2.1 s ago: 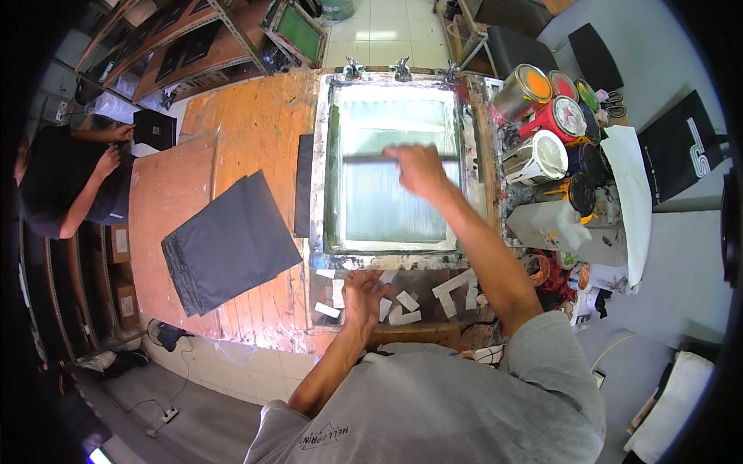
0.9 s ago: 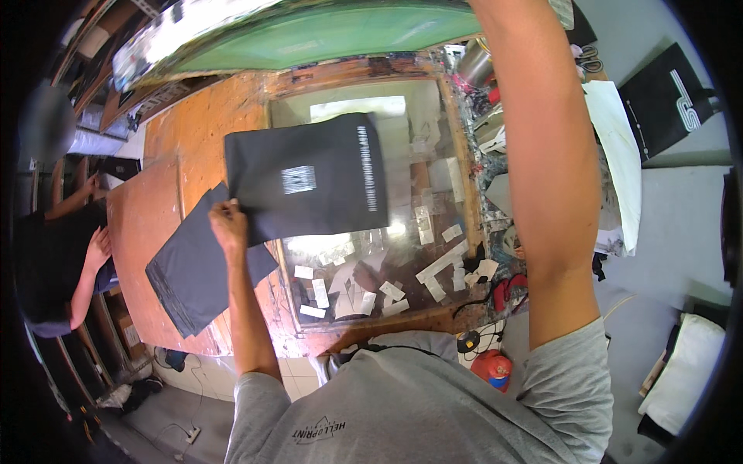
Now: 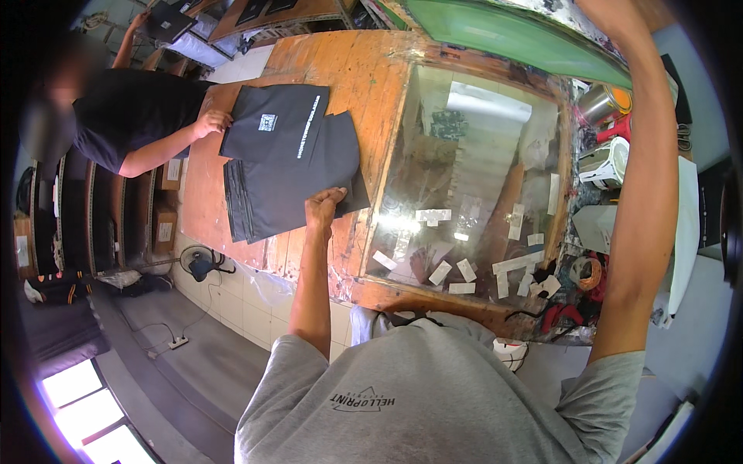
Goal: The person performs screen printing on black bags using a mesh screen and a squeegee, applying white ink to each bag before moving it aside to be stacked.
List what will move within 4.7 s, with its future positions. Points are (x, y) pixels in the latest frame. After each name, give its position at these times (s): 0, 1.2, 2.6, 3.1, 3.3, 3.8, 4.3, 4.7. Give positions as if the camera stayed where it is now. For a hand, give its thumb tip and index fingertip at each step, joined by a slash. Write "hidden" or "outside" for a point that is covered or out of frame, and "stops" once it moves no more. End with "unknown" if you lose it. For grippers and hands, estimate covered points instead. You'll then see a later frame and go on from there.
hinged mesh printing screen: (522, 29) (504, 31) (480, 139) (480, 140) (484, 140) (480, 141) (480, 140) (491, 128)
squeegee: hidden hidden (492, 99) (476, 183) (471, 211) (471, 204) (489, 108) (483, 193)
black bag: (300, 180) (470, 148) (406, 121) stops
left hand: (340, 188)/(340, 191) (474, 200)/(473, 171) (432, 223)/(433, 229) (439, 233)/(438, 229) (438, 228)/(439, 225) (431, 232)/(433, 226) (428, 232)/(430, 229) (434, 231)/(435, 220)
right hand: outside outside (498, 112)/(481, 92) (476, 200)/(463, 171) (465, 226)/(456, 201) (464, 214)/(458, 193) (490, 122)/(474, 106) (488, 216)/(476, 182)

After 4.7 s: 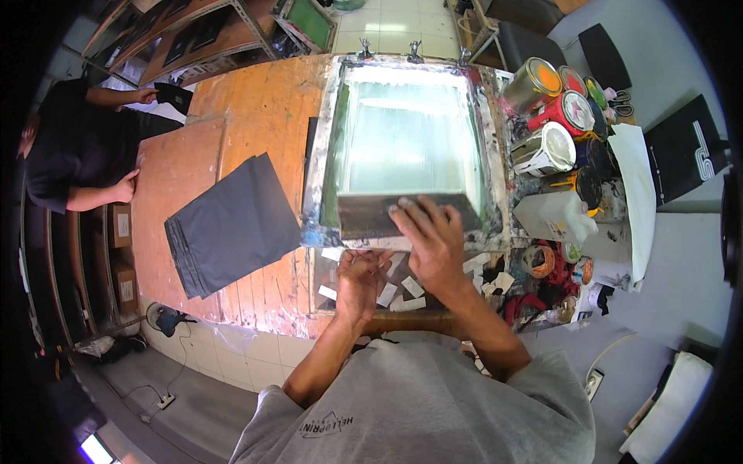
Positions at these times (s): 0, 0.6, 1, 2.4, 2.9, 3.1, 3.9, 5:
hinged mesh printing screen: (409, 145) (405, 58) (397, 36) (395, 37) (408, 44) (408, 48) (404, 155) (404, 156)
squeegee: (409, 215) hidden hidden hidden hidden hidden (426, 125) (409, 233)
black bag: (311, 145) (381, 170) (284, 166) hidden hidden hidden (153, 40) (153, 40)
black bag: (234, 223) (234, 223) (234, 223) (384, 163) (361, 164) (353, 164) (311, 167) (311, 167)
left hand: (369, 259)/(368, 247) (315, 182)/(299, 186) (218, 187)/(210, 190) (425, 202)/(425, 174) unknown
right hand: (419, 234)/(398, 206) outside outside outside outside outside (428, 134)/(410, 118) (405, 247)/(392, 227)

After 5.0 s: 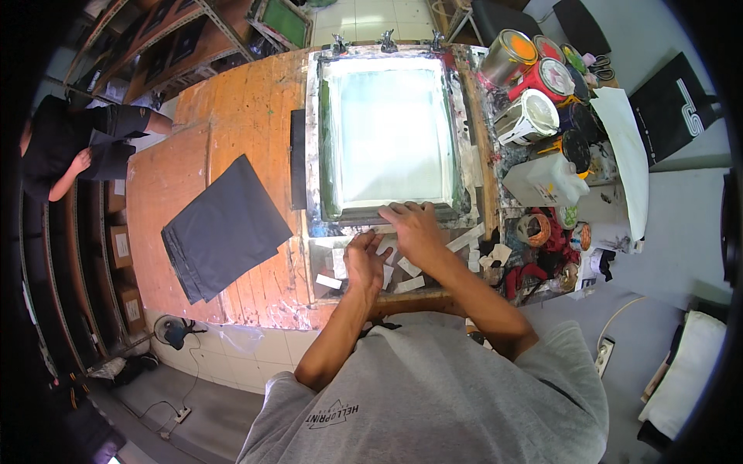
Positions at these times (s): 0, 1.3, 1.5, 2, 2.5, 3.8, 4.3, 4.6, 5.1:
hinged mesh printing screen: (388, 139) (370, 113) (350, 50) (371, 34) (386, 23) (365, 26) (368, 29) (375, 28) (390, 20)
squeegee: (401, 213) (374, 60) hidden hidden hidden hidden hidden hidden hidden
black bag: (297, 159) (297, 159) (365, 155) (273, 155) (158, 97) stops
black bag: (228, 226) (228, 226) (228, 226) (228, 226) (217, 249) (374, 151) stops
left hand: (369, 235)/(368, 230) (303, 171)/(323, 164) (290, 171)/(283, 178) (212, 189)/(210, 196) (276, 228)/(273, 230) (399, 199)/(395, 172) (397, 199)/(393, 171) (405, 181)/(398, 151) unknown
right hand: (398, 228)/(383, 209) (431, 91)/(406, 53) outside unknown

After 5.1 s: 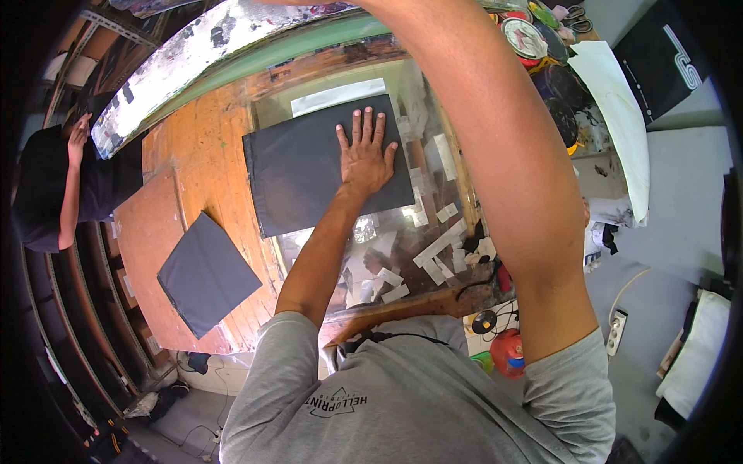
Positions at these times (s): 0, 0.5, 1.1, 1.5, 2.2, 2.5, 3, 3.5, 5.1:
hinged mesh printing screen: (261, 44) (258, 53) (264, 63) (331, 144) (341, 147) (346, 140) (345, 145) (344, 143) hidden
squeegee: hidden hidden hidden (350, 177) (348, 151) (361, 218) (356, 190) (340, 118) hidden
black bag: (329, 165) (329, 165) (323, 167) (247, 191) stops
right hand: outside outside outside (368, 189)/(334, 170) (354, 164)/(331, 149) (372, 228)/(348, 213) (360, 201)/(339, 189) (346, 126)/(324, 119) unknown

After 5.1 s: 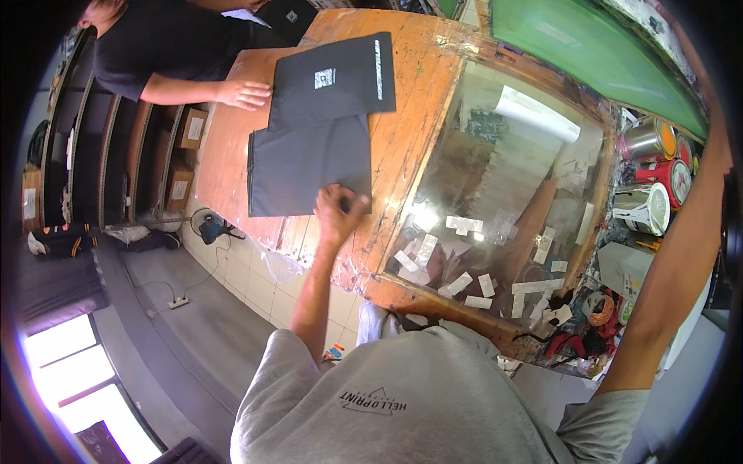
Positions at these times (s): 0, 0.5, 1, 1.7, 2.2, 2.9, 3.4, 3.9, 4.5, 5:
hinged mesh printing screen: hidden (600, 49) (597, 52) (592, 51) (589, 54) (607, 67) (597, 63) (587, 46) (587, 51) (615, 77)
squeegee: hidden hidden (647, 14) (640, 12) (638, 14) hidden hidden hidden hidden (620, 22)
black bag: (310, 168) (309, 162) (315, 161) (317, 158) (315, 157) (357, 147) (484, 148) (497, 158) stops
left hand: (353, 190)/(338, 189) (361, 188)/(351, 186) (368, 122)/(358, 110) (361, 157)/(346, 148) (355, 170)/(355, 169) (419, 160)/(410, 153) (529, 203)/(541, 180) (506, 216)/(511, 185) stops

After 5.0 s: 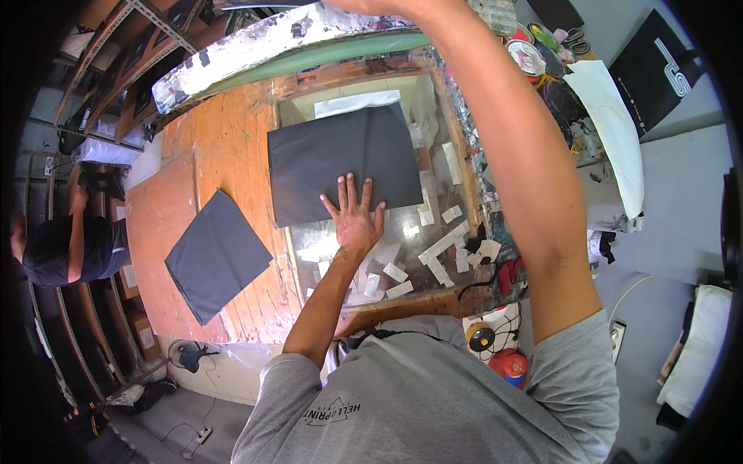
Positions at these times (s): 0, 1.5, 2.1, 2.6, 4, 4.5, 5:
hinged mesh printing screen: (319, 46) (361, 145) (360, 148) (358, 147) (308, 35) (309, 34) (302, 47)
squeegee: (290, 3) (372, 215) (365, 177) (363, 139) hidden outside hidden
black bag: (345, 164) (275, 180) (275, 180) (275, 180) (220, 206) (127, 139) (127, 139)
left hand: (380, 205)/(367, 179) (352, 244)/(351, 244) (349, 252)/(352, 250) (346, 251)/(351, 250) (193, 240)/(189, 246) (253, 253)/(255, 255) (267, 235)/(259, 229)
right hand: outside (380, 230)/(358, 210) (365, 187)/(350, 175) (368, 152)/(349, 142) outside outside outside

